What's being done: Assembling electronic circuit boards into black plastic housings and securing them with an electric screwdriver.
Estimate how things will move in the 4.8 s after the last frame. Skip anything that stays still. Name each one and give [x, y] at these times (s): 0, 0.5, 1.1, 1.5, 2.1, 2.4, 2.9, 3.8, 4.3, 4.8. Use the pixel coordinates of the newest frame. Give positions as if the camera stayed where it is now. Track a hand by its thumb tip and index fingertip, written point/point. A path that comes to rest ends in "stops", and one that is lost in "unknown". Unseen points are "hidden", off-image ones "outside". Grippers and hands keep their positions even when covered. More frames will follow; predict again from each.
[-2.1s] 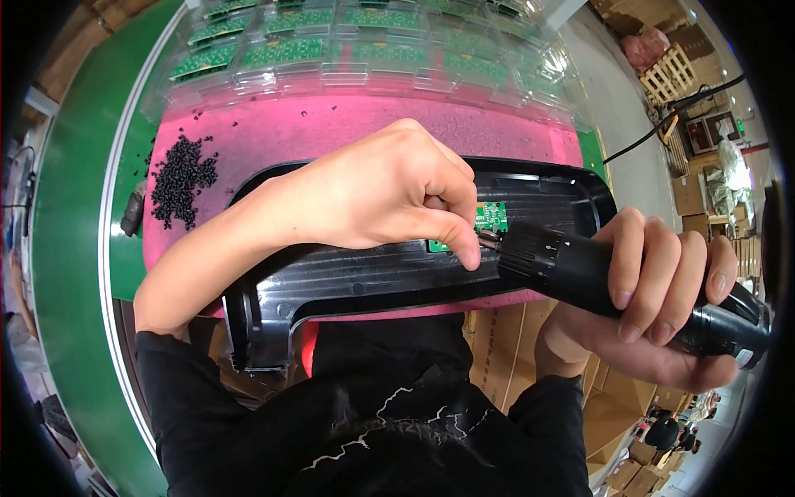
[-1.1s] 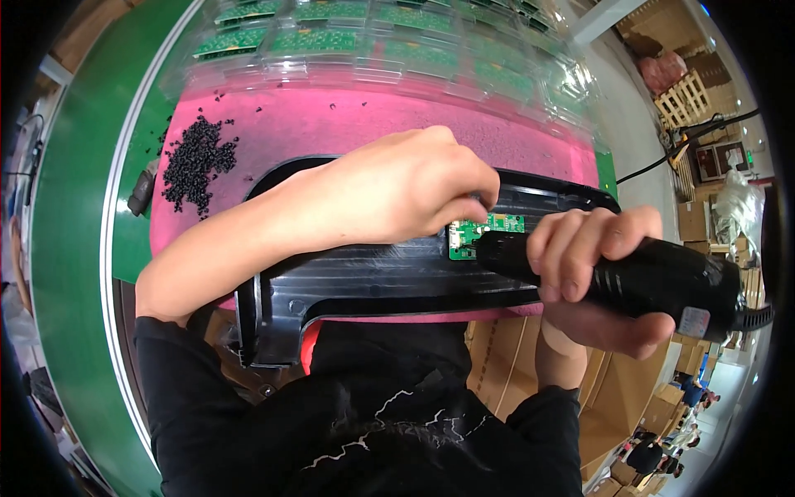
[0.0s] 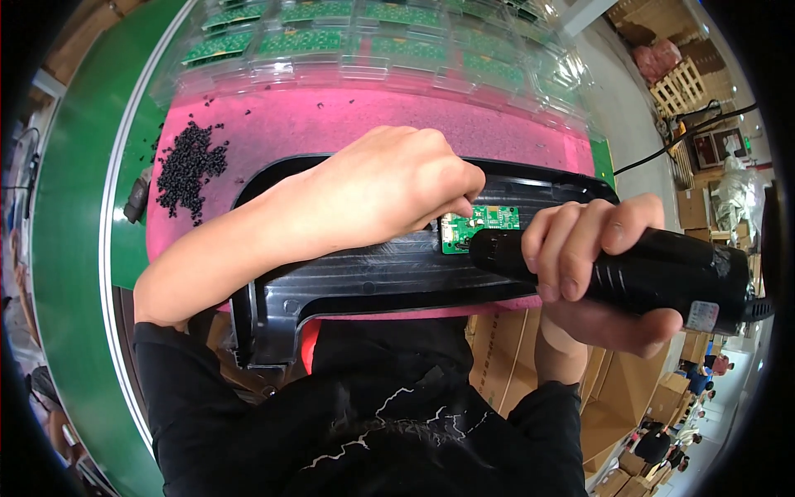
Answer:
black electric screwdriver: [605, 267] [593, 256] [589, 261] [642, 288] [643, 250] [638, 241] [621, 187] [576, 140] stops
black plastic housing with circuit board: [420, 251] [420, 251] [420, 251] [420, 251] [420, 251] [420, 251] [420, 251] hidden hidden [53, 268]
left hand: [454, 211]/[453, 197] [457, 189]/[457, 175] [454, 212]/[452, 191] [477, 241]/[478, 222] [454, 211]/[475, 165] [465, 198]/[482, 169] [445, 146]/[476, 132] [59, 200]/[37, 181] [115, 139]/[87, 125] [34, 247]/[39, 247]
right hand: [678, 366]/[625, 234] [624, 327]/[551, 217] [640, 351]/[559, 226] [716, 395]/[713, 278] [701, 283]/[645, 211] [683, 261]/[624, 205] [670, 171]/[630, 162] [638, 283]/[637, 296] [565, 274]/[573, 273] [545, 292]/[552, 267]

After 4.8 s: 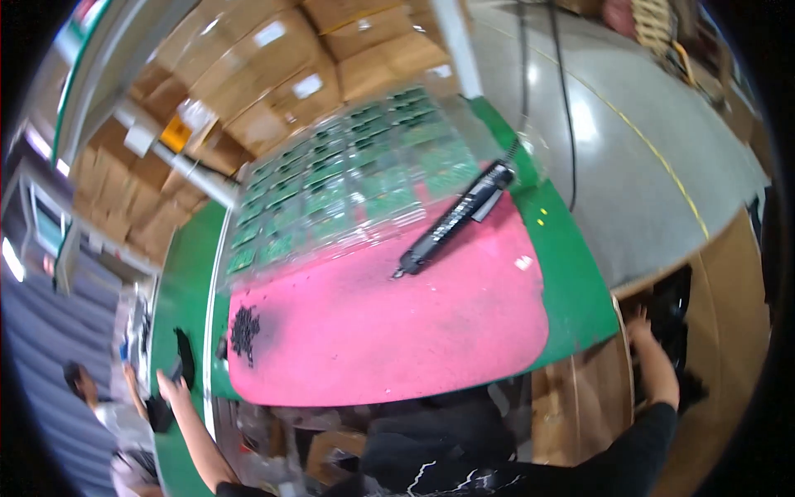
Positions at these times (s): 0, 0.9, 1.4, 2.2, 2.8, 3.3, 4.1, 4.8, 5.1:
black plastic housing with circuit board: [173, 383] [161, 405] stops
black plastic housing: [665, 326] [687, 321] [724, 156] [346, 339] [377, 320] [386, 327] [409, 317] [421, 313] [425, 310]
left hand: [156, 367]/[161, 369] outside [335, 489]/[327, 473] [324, 309]/[323, 296] [269, 272]/[251, 257] [219, 267]/[228, 269] [211, 260]/[226, 257] [219, 278]/[225, 267] [211, 269]/[220, 262]
right hand: [624, 340]/[626, 309] [679, 444]/[671, 430] unknown

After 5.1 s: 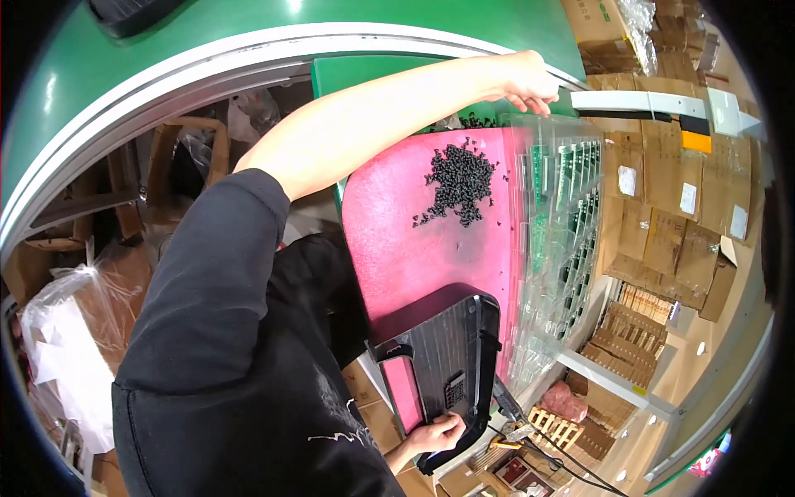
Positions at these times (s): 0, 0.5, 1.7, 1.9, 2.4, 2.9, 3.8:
black plastic housing: [443, 370] [442, 371] [429, 356] stops
green circuit board: [538, 170] [538, 170] [538, 170] [544, 161] [524, 354] [461, 421] [455, 387]
clear plastic tray of circuit boards: [556, 236] [560, 239] [556, 241] [554, 233] [547, 265] stops
left hand: [550, 98]/[548, 104] [543, 118]/[533, 122] [522, 125]/[525, 104] [520, 123]/[524, 99] [510, 315]/[566, 305] [444, 409]/[483, 408] [437, 371]/[462, 357]
right hand: [459, 417]/[447, 415] [458, 418]/[447, 415] [542, 212]/[566, 197] [537, 184]/[548, 173] [531, 362]/[517, 355] [442, 432]/[465, 417] [439, 404]/[466, 395]

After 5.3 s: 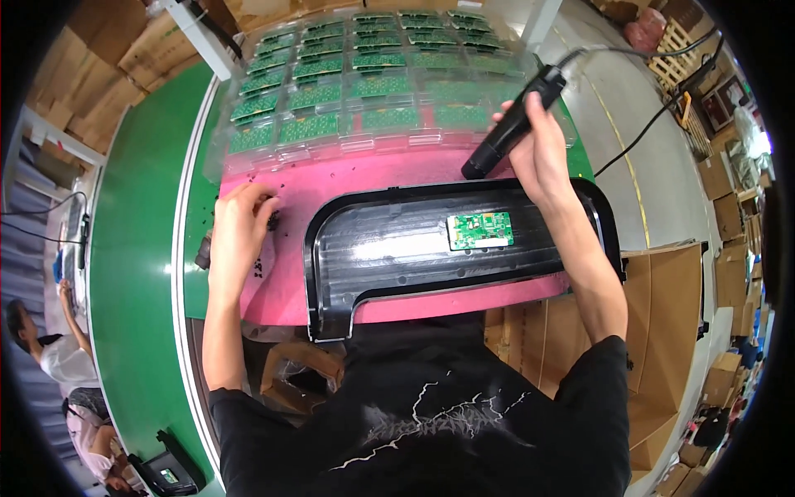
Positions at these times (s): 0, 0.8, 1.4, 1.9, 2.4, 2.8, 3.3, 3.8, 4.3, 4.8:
black electric screwdriver: [512, 127] [621, 244] [620, 264] [591, 189] [573, 172] [561, 162] [593, 208] [579, 208] [546, 183] [512, 167]
left hand: [273, 203]/[270, 193] [474, 221]/[486, 211] [467, 225]/[481, 201] [447, 216]/[447, 211] [451, 243]/[452, 233] [443, 242]/[450, 233] [464, 231]/[460, 220] [460, 227]/[459, 215] [437, 190]/[430, 191] [439, 194]/[430, 191]
right hand: [533, 97]/[520, 93] [721, 297]/[695, 228] [695, 366]/[692, 260] [636, 202]/[574, 160] [605, 167]/[558, 147] [561, 169]/[531, 150] [688, 233]/[614, 174] [683, 224]/[609, 170] [600, 179]/[533, 151] [523, 176]/[487, 151]

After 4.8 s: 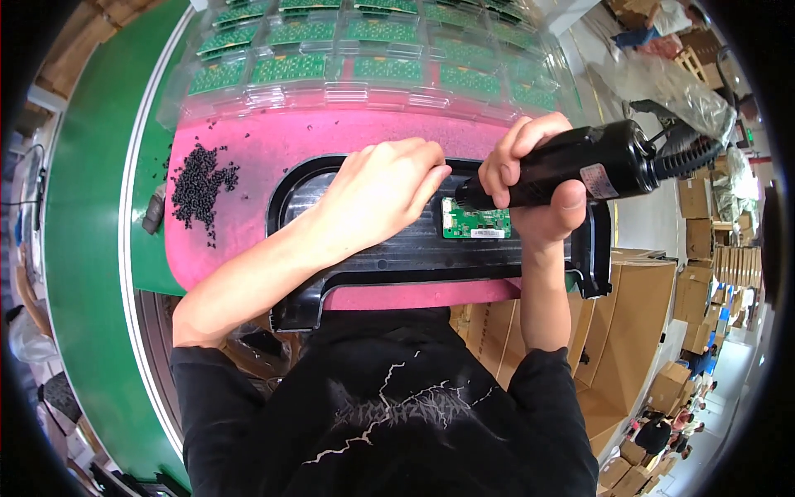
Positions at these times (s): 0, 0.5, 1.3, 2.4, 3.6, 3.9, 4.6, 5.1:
black electric screwdriver: [555, 169] [576, 185] [605, 219] [598, 219] [563, 236] [550, 241] [613, 226] [608, 222]
left hand: [441, 171]/[429, 164] [440, 199]/[435, 185] [446, 198]/[455, 183] [446, 213]/[444, 200] [429, 232]/[452, 198] [428, 230]/[448, 203] [435, 237]/[453, 200] [435, 235]/[450, 202]
right hand: [576, 189]/[522, 138] [656, 209]/[580, 143] [686, 246]/[629, 180] [623, 247]/[578, 186] [611, 290]/[543, 199] [571, 294]/[522, 208] [661, 256]/[609, 188] [649, 255]/[596, 193]

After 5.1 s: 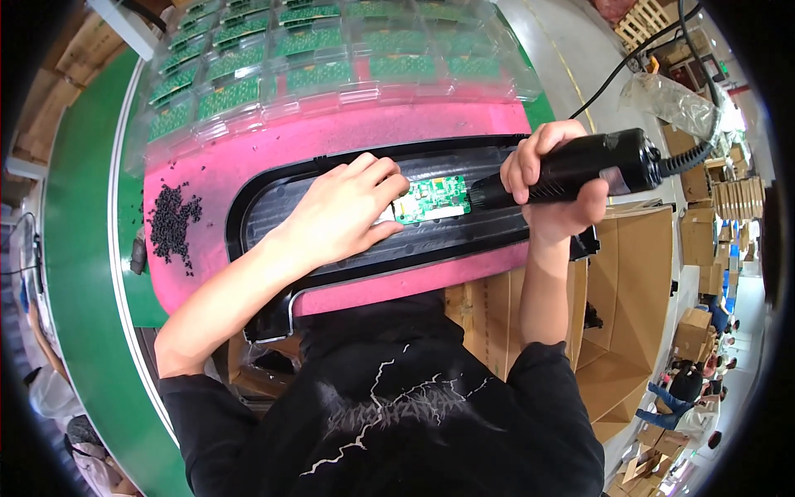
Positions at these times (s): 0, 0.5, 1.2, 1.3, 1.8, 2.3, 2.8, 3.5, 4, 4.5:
black electric screwdriver: [566, 171] [553, 165] [515, 201] [515, 197] [512, 196] [490, 188] [530, 99] [505, 102] stops
black plastic housing: [405, 211] [405, 211] [405, 211] [405, 211] [405, 211] [405, 211] [410, 205] outside [107, 240] [80, 329]
green circuit board: [432, 199] [432, 199] [432, 199] [432, 199] [432, 199] [432, 199] [444, 205] [299, 88] hidden hidden
left hand: [392, 224]/[399, 189] [392, 224]/[399, 186] [396, 226]/[403, 187] [395, 225]/[403, 187] [395, 224]/[405, 187] [393, 222]/[401, 186] [340, 177]/[345, 132] [102, 211]/[87, 183] [79, 178]/[83, 160] [77, 328]/[78, 320]
right hand: [611, 194]/[539, 143] [594, 192]/[516, 140] [585, 244]/[492, 165] [583, 241]/[489, 163] [562, 248]/[466, 164] [491, 253]/[418, 169] [572, 99]/[557, 97] [621, 247]/[623, 252] [541, 277]/[540, 279] [528, 256]/[520, 255]

